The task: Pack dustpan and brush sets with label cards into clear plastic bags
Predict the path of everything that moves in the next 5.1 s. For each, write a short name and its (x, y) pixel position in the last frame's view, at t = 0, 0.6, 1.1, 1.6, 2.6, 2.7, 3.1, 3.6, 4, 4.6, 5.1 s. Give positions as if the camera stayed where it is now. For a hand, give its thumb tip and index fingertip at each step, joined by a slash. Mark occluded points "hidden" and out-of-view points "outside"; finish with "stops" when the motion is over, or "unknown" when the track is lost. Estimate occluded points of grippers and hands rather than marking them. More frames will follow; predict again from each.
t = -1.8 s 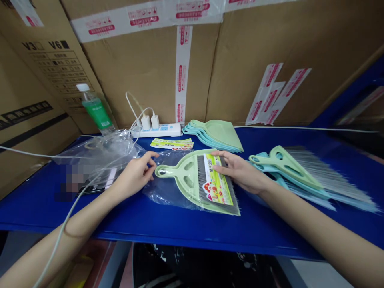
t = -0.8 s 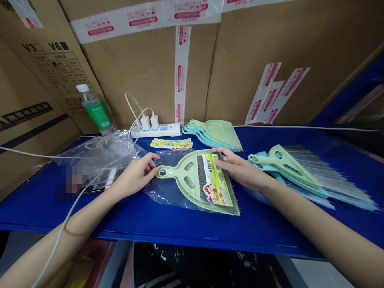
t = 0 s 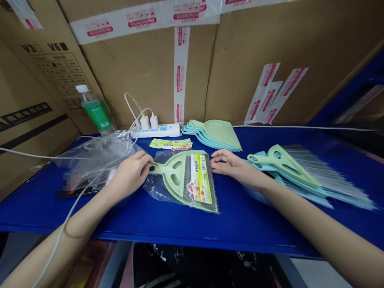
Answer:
green dustpan and brush set with label card: (187, 178) (181, 176) (171, 175) (171, 177) (176, 182) (176, 185) (173, 191) (173, 190) (186, 169) stops
clear plastic bag: (181, 180) (181, 180) (181, 181) (181, 181) (182, 191) (182, 195) (180, 204) (180, 205) (189, 180) stops
left hand: (147, 165)/(152, 167) (142, 169)/(154, 165) (133, 169)/(147, 169) (140, 168)/(149, 173) (146, 169)/(155, 175) (147, 169)/(157, 174) (157, 173)/(167, 169) (151, 169)/(150, 173) (163, 176)/(168, 169) (167, 188)/(174, 187) (171, 187)/(172, 189)
right hand: (208, 165)/(211, 158) (210, 172)/(216, 165) (212, 172)/(212, 168) (215, 172)/(203, 171) (215, 166)/(198, 158) (212, 165)/(199, 159) (204, 172)/(196, 167) (201, 180)/(191, 170) (215, 177)/(204, 164) (205, 187)/(208, 186) (197, 187)/(197, 189)

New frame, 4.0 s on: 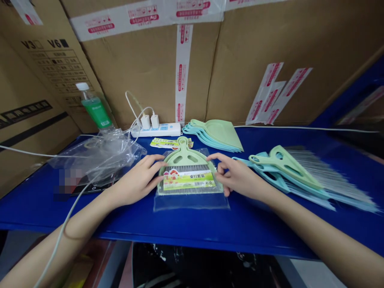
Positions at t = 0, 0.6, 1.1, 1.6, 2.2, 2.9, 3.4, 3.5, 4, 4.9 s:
left hand: (163, 176)/(169, 169) (168, 188)/(174, 187) (172, 187)/(172, 189) (171, 185)/(172, 189) (166, 187)/(169, 192) (171, 190)/(176, 186) (169, 188)/(175, 185) (168, 187)/(175, 185) (169, 187)/(174, 186) (163, 188)/(167, 193)
right hand: (216, 177)/(205, 165) (206, 188)/(209, 186) (198, 187)/(198, 190) (202, 181)/(197, 183) (207, 186)/(207, 192) (210, 183)/(208, 190) (210, 184)/(201, 184) (210, 184)/(201, 184) (210, 187)/(202, 190) (210, 185)/(208, 192)

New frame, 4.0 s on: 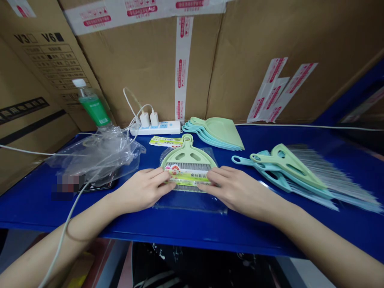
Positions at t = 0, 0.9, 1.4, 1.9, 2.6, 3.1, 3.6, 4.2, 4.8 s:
clear plastic bag: (190, 179) (190, 178) (190, 177) (191, 175) (191, 171) stops
left hand: (168, 187)/(173, 185) (161, 187)/(166, 192) (152, 187)/(164, 194) (163, 187)/(160, 195) (167, 179)/(166, 187) (168, 177)/(171, 175) (167, 175)/(169, 173) (165, 171)/(168, 172) (164, 168)/(168, 165)
right hand: (210, 186)/(202, 189) (210, 184)/(208, 192) (214, 185)/(216, 194) (227, 198)/(219, 197) (214, 183)/(218, 192) (215, 182)/(211, 184) (218, 180)/(206, 180) (218, 179)/(202, 175) (216, 179)/(192, 176)

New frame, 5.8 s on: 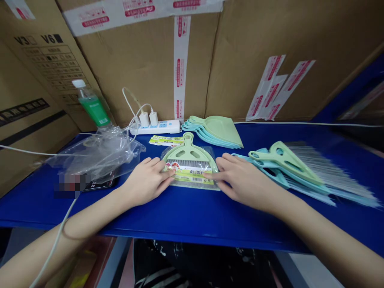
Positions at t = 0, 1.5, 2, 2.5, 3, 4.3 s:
left hand: (173, 177)/(172, 174) (166, 173)/(161, 175) (168, 176)/(185, 172) (165, 175)/(183, 172) (149, 171)/(164, 170) (168, 177)/(165, 179)
right hand: (216, 178)/(203, 178) (206, 176)/(213, 180) (207, 179)/(188, 175) (209, 178)/(195, 178) (223, 173)/(214, 182) (206, 180)/(210, 185)

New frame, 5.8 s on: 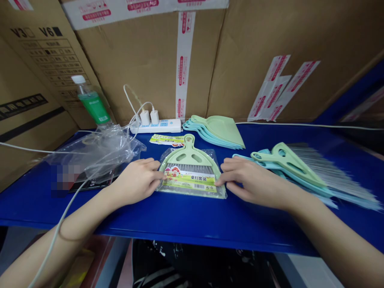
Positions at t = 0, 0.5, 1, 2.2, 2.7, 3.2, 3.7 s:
left hand: (157, 175)/(162, 182) (165, 178)/(160, 183) (168, 177)/(166, 181) (166, 175)/(161, 181) (162, 177)/(159, 181) (159, 176)/(160, 179) (165, 172)/(166, 169)
right hand: (224, 179)/(218, 191) (222, 182)/(223, 191) (211, 181)/(217, 189) (213, 180)/(224, 191) (218, 183)/(221, 185) (219, 179)/(218, 178) (210, 174)/(207, 164)

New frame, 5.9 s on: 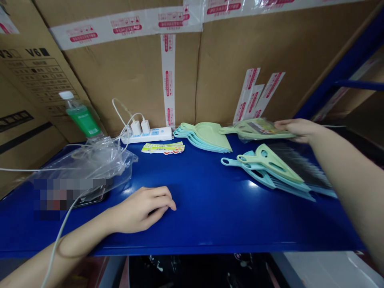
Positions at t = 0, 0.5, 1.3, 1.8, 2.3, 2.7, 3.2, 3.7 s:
green dustpan: (209, 134) (209, 134) (209, 134) (209, 134) (209, 134) (212, 133) (207, 148) (187, 180)
left hand: (166, 205)/(176, 214) (165, 205)/(175, 214) (165, 203)/(174, 213) (172, 193)/(182, 194) (206, 152)/(211, 142) (208, 144)/(208, 146) (201, 164)/(200, 170) (178, 199)/(175, 205)

